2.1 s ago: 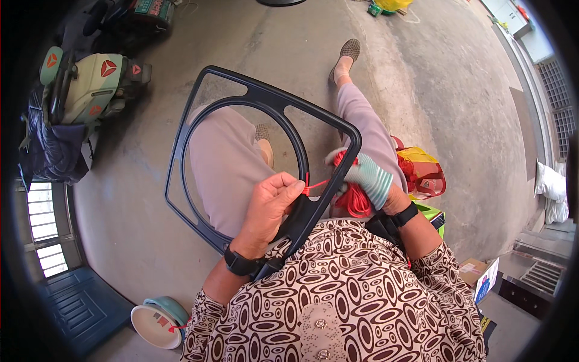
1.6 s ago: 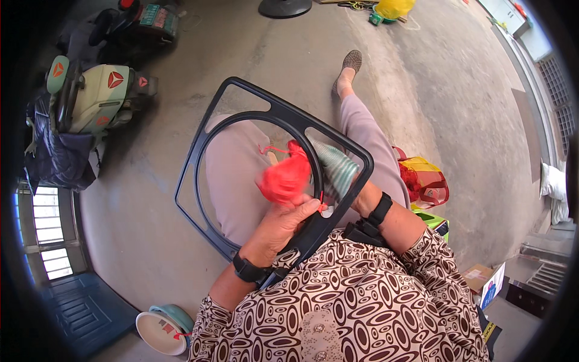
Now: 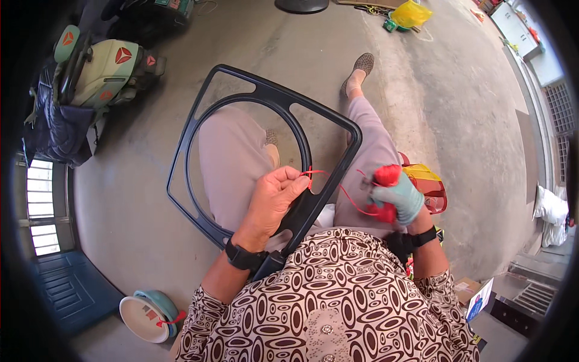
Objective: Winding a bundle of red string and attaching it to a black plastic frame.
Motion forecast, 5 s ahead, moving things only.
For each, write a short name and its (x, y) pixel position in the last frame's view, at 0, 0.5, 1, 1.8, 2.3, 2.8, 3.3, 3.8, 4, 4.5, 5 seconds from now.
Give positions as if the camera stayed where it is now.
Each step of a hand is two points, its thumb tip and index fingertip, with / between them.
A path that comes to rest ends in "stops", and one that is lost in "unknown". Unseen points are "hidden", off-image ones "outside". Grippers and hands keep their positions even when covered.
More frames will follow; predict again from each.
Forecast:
black plastic frame: (253, 168) (255, 167) (262, 165) (266, 164) (260, 167) (261, 165) (260, 167) (264, 165) (275, 163) (275, 161) (262, 165)
bundle of red string: (385, 192) (345, 184) (341, 157) (345, 174) (401, 203) (358, 184) (372, 186) (379, 175) (325, 151) (353, 188) (348, 149)
left hand: (303, 178)/(306, 181) (301, 176)/(306, 183) (312, 185)/(318, 193) (320, 188)/(325, 196) (310, 183)/(314, 185) (305, 178)/(310, 185) (307, 183)/(310, 188) (314, 182)/(320, 193) (325, 193)/(331, 202) (322, 199)/(327, 199) (313, 186)/(315, 192)
right hand: (375, 196)/(371, 185) (332, 181)/(329, 175) (334, 155)/(335, 145) (348, 144)/(328, 145) (398, 201)/(385, 192) (342, 179)/(342, 171) (355, 184)/(356, 176) (376, 154)/(376, 147) (338, 132)/(334, 128) (348, 158)/(303, 139) (380, 127)/(358, 124)

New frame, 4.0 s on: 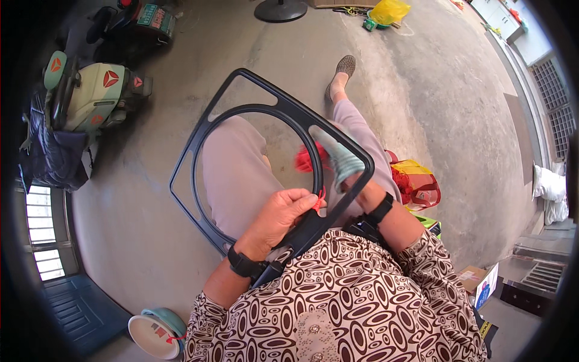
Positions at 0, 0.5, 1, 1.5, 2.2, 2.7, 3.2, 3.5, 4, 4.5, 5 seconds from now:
black plastic frame: (261, 174) (262, 172) (249, 177) (246, 179) (248, 177) (245, 176) (240, 180) (262, 174) (267, 172) (250, 178) (252, 176)
bundle of red string: (310, 157) (338, 191) (333, 152) (348, 199) (334, 188) (352, 195) (404, 163) (317, 149) (339, 184) (421, 180) (418, 187)
left hand: (313, 198)/(320, 206) (311, 204)/(316, 204) (300, 192)/(303, 198) (298, 190)/(301, 190) (294, 187)/(297, 194) (292, 186)/(298, 192) (277, 175)/(287, 183) (310, 190)/(318, 198) (317, 198)/(324, 192) (297, 185)/(303, 192) (300, 186)/(303, 188)
right hand: (321, 138)/(318, 134) (329, 162)/(286, 148) (362, 128)/(340, 127) (333, 193)/(331, 186) (316, 186)/(317, 172) (350, 173)/(339, 176) (420, 138)/(406, 139) (322, 133)/(320, 130) (333, 163)/(290, 143) (442, 151)/(428, 152) (422, 165)/(418, 167)

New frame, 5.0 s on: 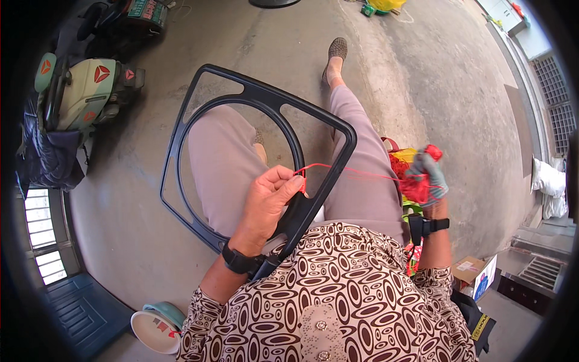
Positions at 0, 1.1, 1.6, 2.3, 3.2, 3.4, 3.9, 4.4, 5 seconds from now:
bundle of red string: (420, 177) (361, 182) (338, 193) (338, 194) (333, 180) (334, 181) (324, 192) (449, 187) (420, 200)
left hand: (297, 178)/(299, 180) (295, 174)/(301, 179) (293, 175)/(298, 178) (296, 178)/(298, 183) (297, 176)/(306, 180) (297, 178)/(307, 182) (298, 180)/(304, 186) (292, 179)/(297, 184) (296, 194)/(302, 182)
right hand: (424, 154)/(420, 157) (350, 173)/(348, 165) (320, 204)/(317, 172) (322, 206)/(316, 177) (321, 191)/(306, 165) (322, 189)/(316, 174) (322, 194)/(314, 176) (478, 155)/(466, 161) (414, 180)/(407, 185)

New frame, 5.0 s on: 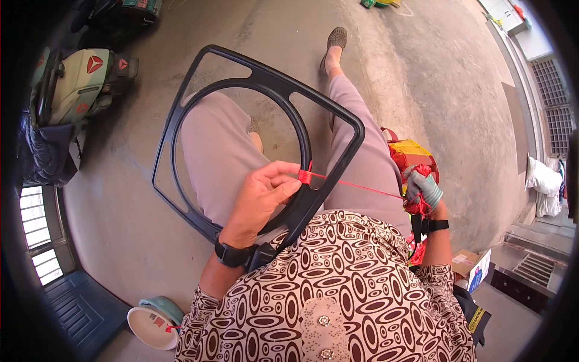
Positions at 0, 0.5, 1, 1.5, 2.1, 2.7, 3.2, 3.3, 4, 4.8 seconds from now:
black plastic frame: (246, 154) (248, 155) (234, 140) (227, 143) (233, 145) (245, 149) (245, 160) (243, 163) (255, 152) (254, 151)
bundle of red string: (419, 192) (418, 187) (347, 198) (301, 200) (298, 208) (303, 221) (380, 162) (377, 160) (357, 163) (287, 163)
left hand: (299, 183)/(304, 171) (314, 167)/(318, 169) (294, 118)/(294, 125) (286, 102)/(286, 108) (296, 126)/(292, 134) (292, 106)/(299, 114) (291, 159)/(292, 166) (292, 159)/(293, 167) (312, 170)/(316, 177) (320, 175)/(325, 178)
right hand: (414, 172)/(406, 176) (412, 170)/(408, 173) (324, 221)/(302, 188) (273, 211)/(266, 194) (269, 212)/(269, 209) (271, 219)/(267, 219) (406, 133)/(380, 133) (398, 137)/(378, 132) (359, 134)/(348, 142) (315, 107)/(293, 112)

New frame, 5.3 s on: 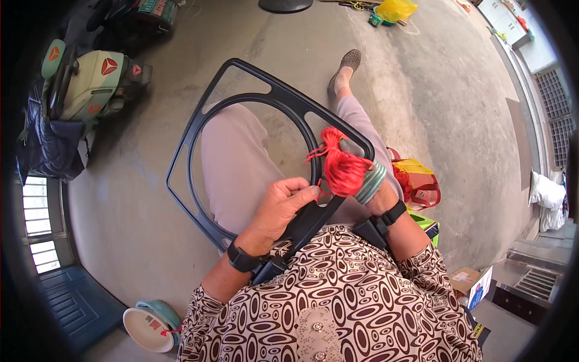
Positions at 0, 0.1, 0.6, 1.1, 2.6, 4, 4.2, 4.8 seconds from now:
bundle of red string: (340, 165) (342, 152) (445, 189) (387, 175) (336, 177) (337, 180) (346, 154) (393, 197)
left hand: (315, 188)/(320, 195) (314, 187)/(318, 193) (305, 182)/(305, 185) (294, 178)/(300, 184) (299, 180)/(303, 186) (316, 191)/(323, 198) (309, 188)/(316, 195) (307, 186)/(311, 185)
right hand: (341, 142)/(322, 140) (354, 137)/(342, 134) (466, 168)/(454, 167) (408, 153)/(389, 151) (322, 175)/(316, 165) (334, 152)/(302, 143) (369, 132)/(350, 129) (377, 205)/(376, 196)

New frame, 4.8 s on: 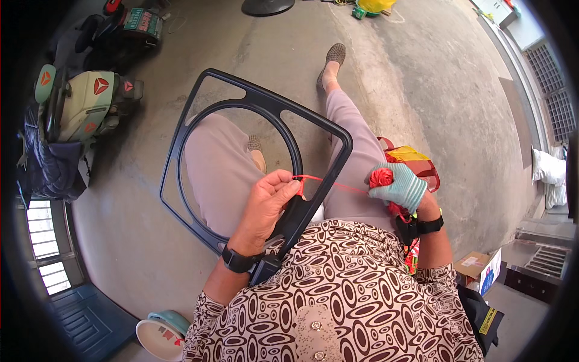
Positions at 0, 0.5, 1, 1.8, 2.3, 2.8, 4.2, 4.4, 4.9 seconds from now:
black plastic frame: (244, 172) (244, 174) (245, 173) (257, 167) (246, 173) (247, 172) (246, 172) (227, 178) (258, 168)
bundle of red string: (387, 186) (363, 174) (395, 167) (334, 177) (388, 174) (339, 177) (391, 181) (425, 170) (297, 152)
left hand: (296, 182)/(300, 181) (289, 176)/(297, 183) (294, 177)/(301, 183) (306, 185)/(315, 189) (296, 183)/(304, 189) (291, 179)/(298, 184) (294, 179)/(301, 186) (266, 167)/(274, 175) (309, 187)/(315, 196)
right hand: (371, 195)/(370, 186) (346, 169)/(347, 159) (392, 149)/(386, 144) (326, 154)/(289, 142) (380, 161)/(368, 154) (321, 177)/(323, 171) (409, 149)/(394, 150) (434, 155)/(426, 154) (309, 125)/(306, 125)

